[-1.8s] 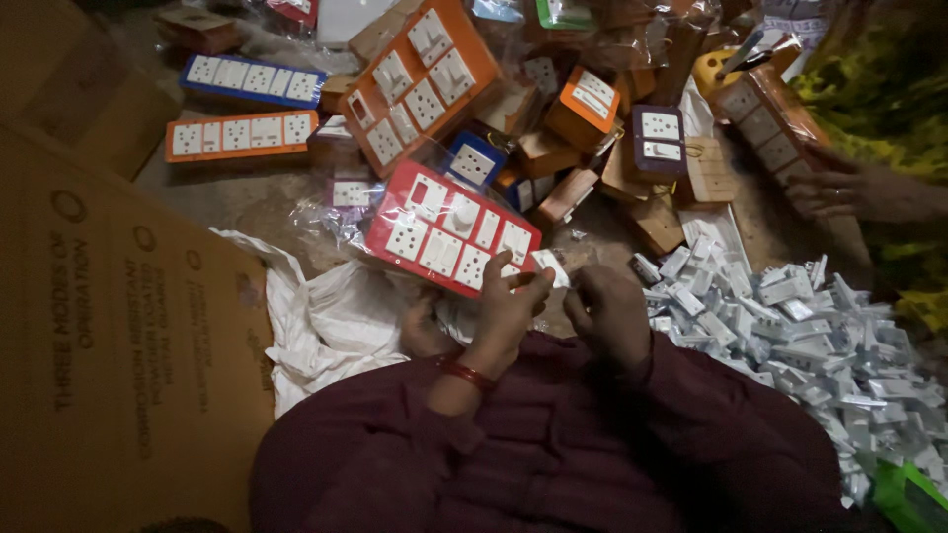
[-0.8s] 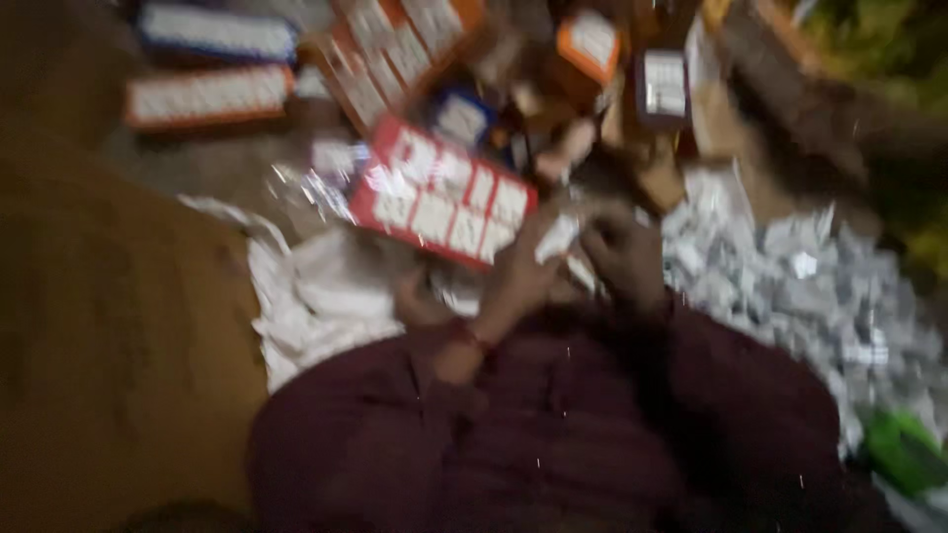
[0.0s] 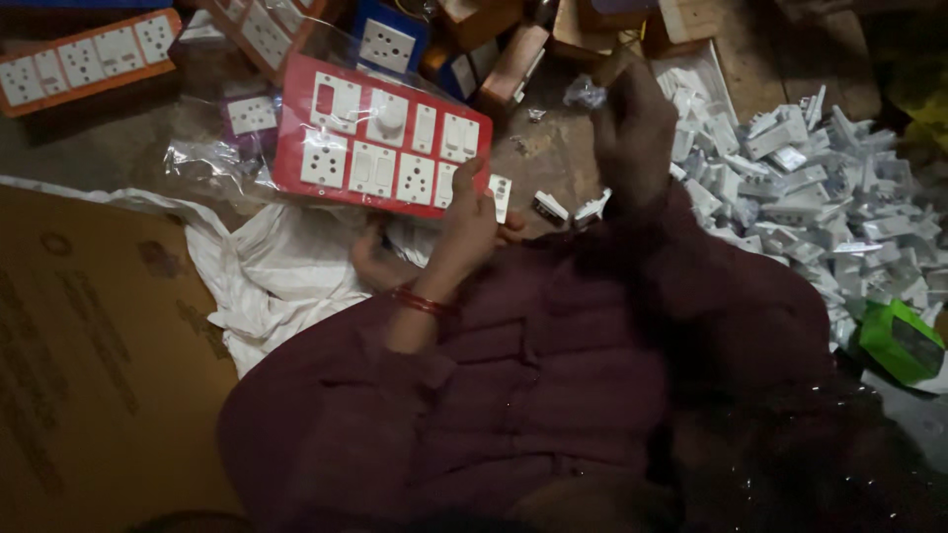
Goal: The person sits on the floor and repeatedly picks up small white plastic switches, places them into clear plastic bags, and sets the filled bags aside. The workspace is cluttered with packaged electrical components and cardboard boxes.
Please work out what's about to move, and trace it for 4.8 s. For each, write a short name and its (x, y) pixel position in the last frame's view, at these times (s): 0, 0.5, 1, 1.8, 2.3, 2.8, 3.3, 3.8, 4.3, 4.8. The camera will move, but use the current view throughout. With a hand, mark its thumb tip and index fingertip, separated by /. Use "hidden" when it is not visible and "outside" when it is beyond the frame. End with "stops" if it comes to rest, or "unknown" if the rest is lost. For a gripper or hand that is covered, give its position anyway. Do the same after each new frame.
small white plastic switch: (499, 197) (580, 172) (580, 172) (545, 146) (532, 137) (525, 119) (525, 119) (527, 107) (525, 111) (522, 116)
small white switch with dark underside: (550, 207) (550, 207) (550, 207) hidden hidden (545, 151) (531, 150) stops
small clear plastic bag: (584, 95) (611, 99) (623, 110) hidden hidden hidden hidden hidden hidden hidden
left hand: (490, 192)/(480, 160) (522, 209)/(493, 161) (517, 188)/(498, 151) (405, 131)/(380, 101) (423, 132)/(404, 107) (428, 139)/(411, 118) (423, 135)/(407, 114) (425, 134)/(412, 113) stops
right hand: (599, 107)/(601, 84) (619, 100)/(620, 83) (615, 127)/(601, 112) (550, 195)/(550, 159) (554, 166)/(547, 125) (516, 200)/(504, 183) (547, 121)/(537, 95) (526, 116)/(536, 83) (516, 139)/(507, 129) (491, 212)/(497, 204)

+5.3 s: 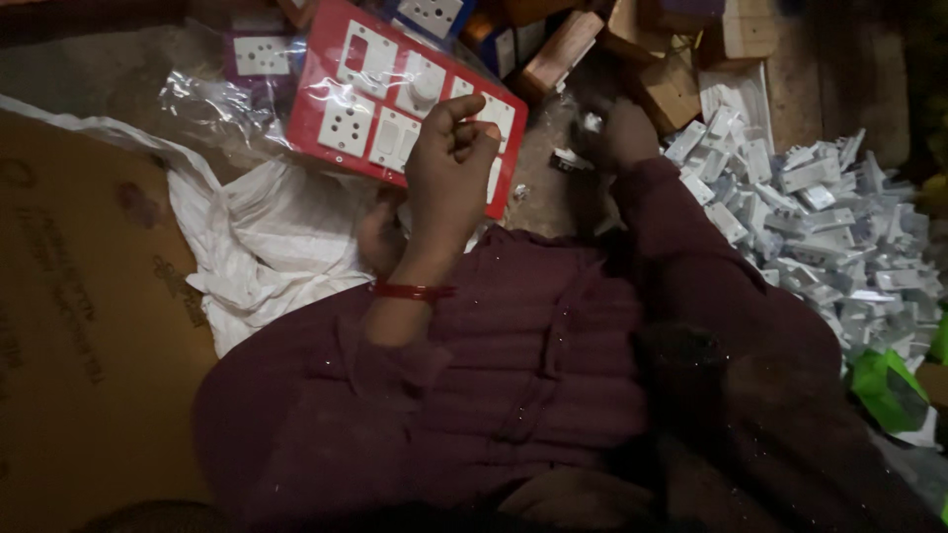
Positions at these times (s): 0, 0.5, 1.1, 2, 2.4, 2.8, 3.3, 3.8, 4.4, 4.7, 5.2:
left hand: (493, 130)/(482, 100) (491, 132)/(480, 105) (498, 139)/(486, 109) (502, 139)/(490, 112) (500, 139)/(488, 112) (506, 139)/(492, 110) (496, 139)/(483, 113) (435, 129)/(424, 103) (484, 133)/(475, 103) (483, 151)/(470, 121) (529, 148)/(514, 114)
right hand: (583, 134)/(586, 110) (562, 183)/(565, 171) (573, 136)/(576, 111) (570, 126)/(560, 98) (563, 145)/(550, 116) (581, 136)/(571, 119) (617, 125)/(613, 82) (800, 221)/(850, 170) outside outside (637, 184)/(640, 153)

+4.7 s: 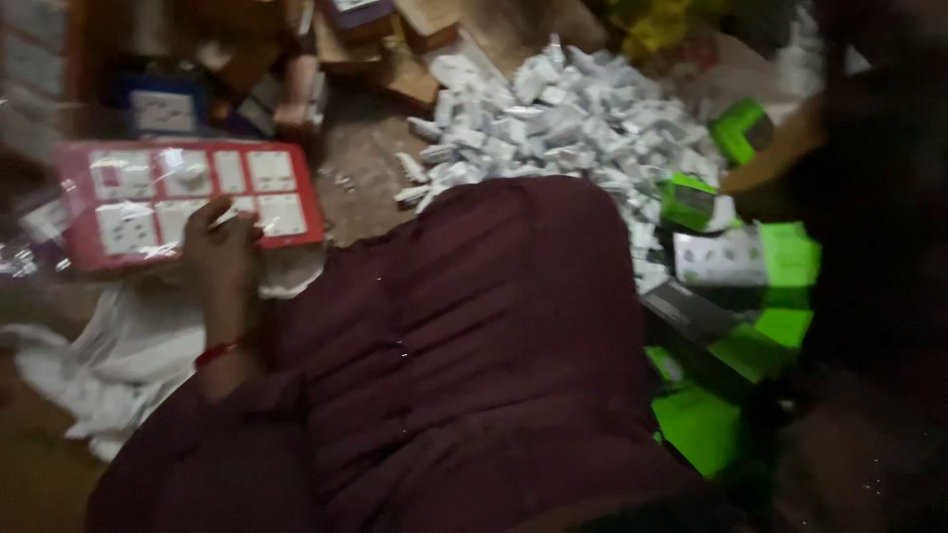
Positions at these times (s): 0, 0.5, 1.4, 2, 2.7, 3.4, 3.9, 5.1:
small white plastic switch: hidden hidden hidden (355, 190) (305, 204) stops
small clear plastic bag: hidden hidden hidden (355, 190) (305, 204) stops
left hand: (249, 216)/(227, 199) (248, 195)/(224, 176) (237, 195)/(215, 179) (296, 200)/(315, 186) (308, 206)/(304, 191) (313, 208)/(306, 189) (303, 202)/(284, 185) (311, 203)/(268, 178)
right hand: (748, 54)/(772, 5) (412, 166)/(400, 142) (458, 125)/(462, 120) (357, 196)/(346, 191) (329, 206)/(330, 196) (302, 256)/(268, 192) (331, 244)/(320, 211) (336, 246)/(315, 215)

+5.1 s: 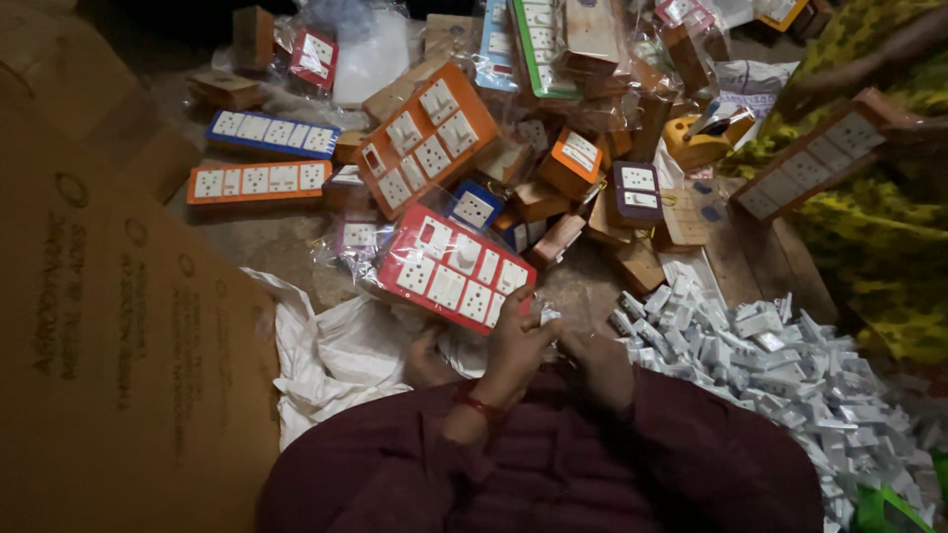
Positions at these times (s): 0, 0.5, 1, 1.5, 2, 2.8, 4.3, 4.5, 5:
right hand: (551, 362)/(554, 331) (550, 351)/(564, 332) (552, 347)/(562, 331) (554, 343)/(569, 324) (557, 334)/(579, 325) (552, 342)/(575, 338) (558, 349)/(561, 337) (574, 329)/(572, 320) (559, 337)/(555, 316)

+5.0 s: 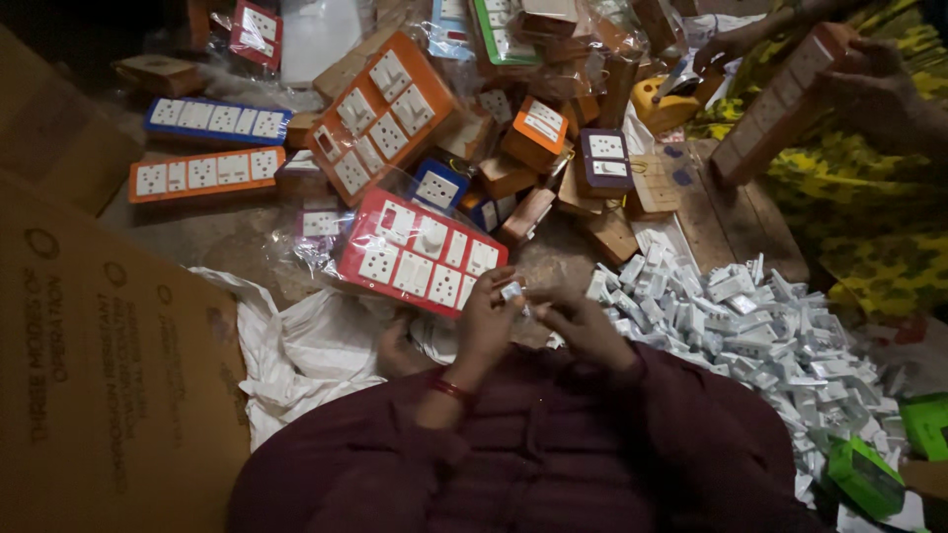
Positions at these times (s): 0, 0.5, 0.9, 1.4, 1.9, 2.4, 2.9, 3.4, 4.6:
small white plastic switch: (512, 293) (516, 291) (523, 294) (523, 293) (524, 297) (539, 300) (525, 303) (503, 296) (553, 297)
small clear plastic bag: (512, 293) (516, 291) (523, 294) (523, 293) (524, 297) (539, 300) (525, 303) (501, 293) (529, 297)
left hand: (520, 297)/(511, 270) (525, 298)/(514, 267) (529, 302)/(524, 269) (531, 301)/(524, 265) (527, 295)/(514, 258) (551, 311)/(534, 266) (525, 305)/(506, 268) (500, 293)/(478, 270) (499, 310)/(482, 287)
right hand: (540, 312)/(535, 291) (539, 304)/(531, 295) (542, 308)/(540, 308) (540, 305)/(536, 303) (539, 307)/(543, 302) (556, 295)/(547, 301) (531, 330)/(523, 328) (541, 319)/(547, 306) (574, 291)/(574, 298)

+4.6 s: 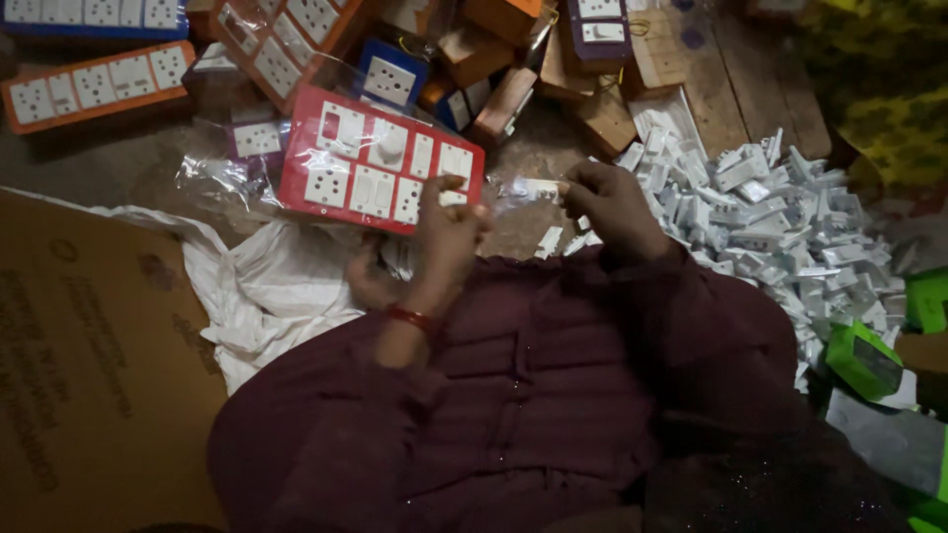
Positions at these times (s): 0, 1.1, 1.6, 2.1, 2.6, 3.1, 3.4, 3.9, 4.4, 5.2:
small white plastic switch: (542, 190) hidden hidden hidden hidden hidden hidden hidden hidden (504, 219)
small clear plastic bag: (514, 191) (505, 202) (514, 199) (515, 189) (519, 182) (522, 197) (529, 186) (517, 186) (488, 187) hidden
left hand: (480, 209)/(460, 183) (486, 197)/(465, 172) (516, 218)/(498, 179) (523, 203)/(512, 168) (525, 193)/(510, 161) (533, 198)/(518, 170) (535, 197)/(522, 152) (519, 187)/(513, 151) (478, 181)/(475, 150) (440, 157)/(444, 150)
right hand: (566, 181)/(566, 190) (513, 224)/(519, 214) (526, 210)/(529, 223) (538, 191)/(544, 193) (532, 194)/(543, 194) (538, 190)/(543, 195) (546, 177)/(546, 188) (534, 196)/(535, 192) (555, 214)/(568, 202) (566, 187)/(579, 169)

